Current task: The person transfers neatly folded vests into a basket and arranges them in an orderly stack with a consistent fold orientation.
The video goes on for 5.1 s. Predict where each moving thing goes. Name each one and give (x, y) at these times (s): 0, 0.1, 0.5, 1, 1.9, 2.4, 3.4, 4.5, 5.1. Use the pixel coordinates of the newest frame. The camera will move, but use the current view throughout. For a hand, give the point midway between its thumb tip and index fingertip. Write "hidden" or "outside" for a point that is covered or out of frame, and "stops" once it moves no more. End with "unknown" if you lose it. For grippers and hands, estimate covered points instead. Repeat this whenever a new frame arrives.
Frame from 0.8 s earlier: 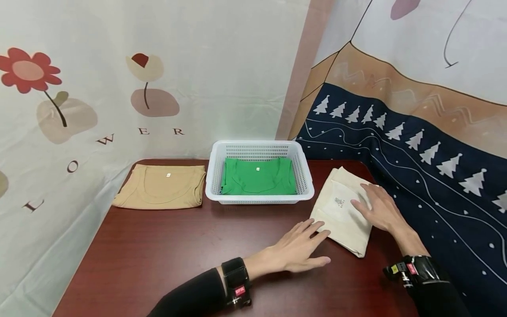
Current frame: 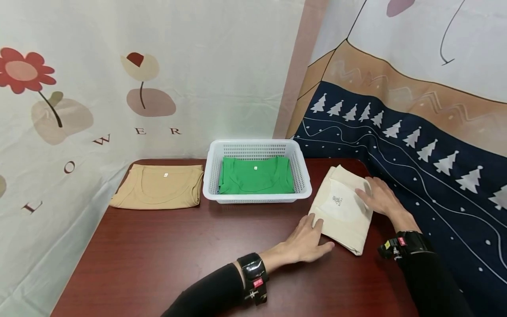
folded cream vest: (341, 210) (341, 210) (342, 210) (343, 211) (340, 219) (333, 226) (307, 240) (261, 250) (254, 250)
left hand: (328, 233) (327, 232) (323, 227) (318, 222) (311, 225) (300, 227) (264, 229) (220, 226) (211, 225)
right hand: (367, 183) (367, 183) (363, 184) (361, 184) (368, 191) (364, 203) (341, 230) (307, 253) (301, 254)

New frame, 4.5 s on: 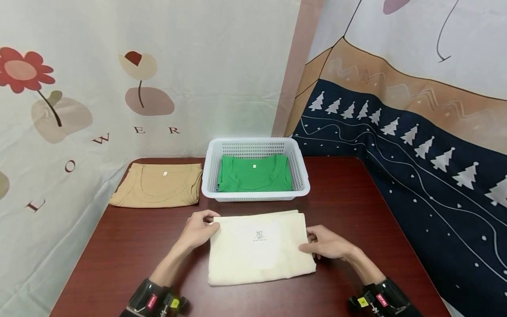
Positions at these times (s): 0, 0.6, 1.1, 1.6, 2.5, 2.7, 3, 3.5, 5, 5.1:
folded cream vest: (259, 247) (252, 247) (252, 247) (252, 247) (248, 247) (248, 245) (247, 237) (250, 211) (253, 162) (253, 163)
left hand: (219, 224) (210, 223) (213, 228) (214, 239) (206, 234) (205, 231) (202, 222) (205, 198) (214, 149) (215, 150)
right hand: (305, 250) (299, 251) (291, 246) (291, 242) (291, 242) (292, 239) (294, 230) (298, 205) (292, 154) (292, 155)

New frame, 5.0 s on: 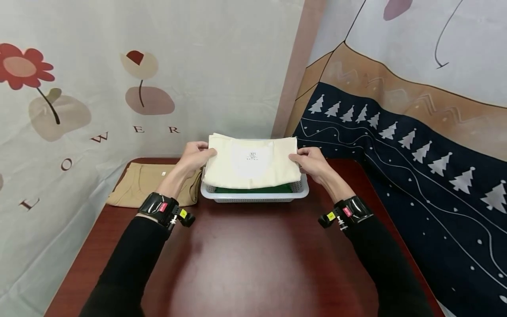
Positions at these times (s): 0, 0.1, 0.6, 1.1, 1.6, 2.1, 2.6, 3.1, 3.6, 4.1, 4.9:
folded cream vest: (253, 163) (252, 164) (252, 166) (253, 171) stops
left hand: (214, 149) (215, 151) (217, 156) (221, 161) (222, 165) (224, 168) (224, 169) (229, 170) (229, 158) (226, 152) (217, 152)
right hand: (292, 156) (291, 157) (292, 162) (291, 165) (287, 169) (286, 170) (286, 171) (285, 171) (281, 167) (283, 156) (281, 156)

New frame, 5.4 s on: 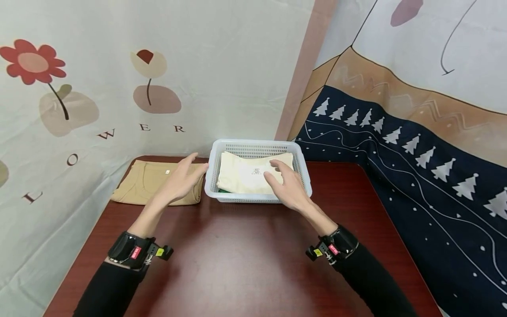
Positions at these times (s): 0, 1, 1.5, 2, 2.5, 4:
left hand: (201, 158) (151, 170) (141, 172) (136, 174) (132, 177) (125, 190)
right hand: (269, 167) (206, 222) (196, 221) (195, 210) (198, 203) (188, 198)

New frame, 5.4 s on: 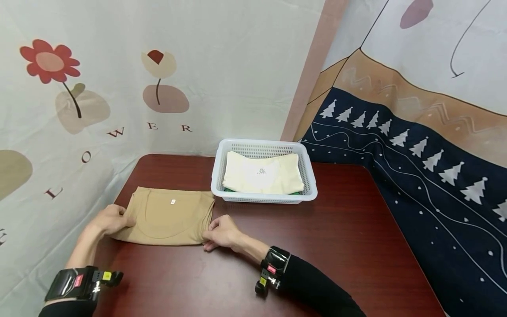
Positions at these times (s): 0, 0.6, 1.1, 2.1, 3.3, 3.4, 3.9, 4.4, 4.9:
folded tan vest: (166, 217) (180, 232) (205, 236) (228, 237) (229, 232) (229, 232) (229, 234) (234, 245) (245, 238)
left hand: (129, 221) (143, 237) (170, 242) (193, 237) (200, 222) (200, 223) (199, 226) (201, 235) (207, 226)
right hand: (204, 238) (222, 257) (251, 263) (273, 251) (261, 226) (262, 227) (264, 230) (269, 236) (285, 228)

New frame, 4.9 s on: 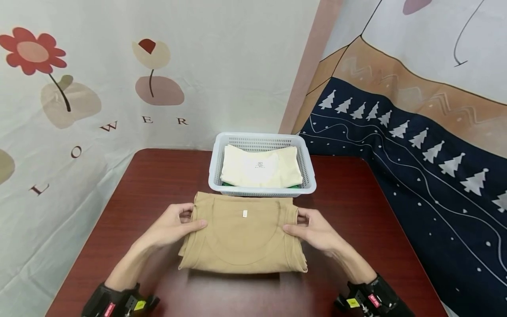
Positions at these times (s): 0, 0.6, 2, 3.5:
folded tan vest: (244, 233) (255, 195) (262, 155) (260, 167)
left hand: (205, 223) (216, 181) (231, 142) (229, 158)
right hand: (284, 223) (296, 187) (298, 146) (296, 161)

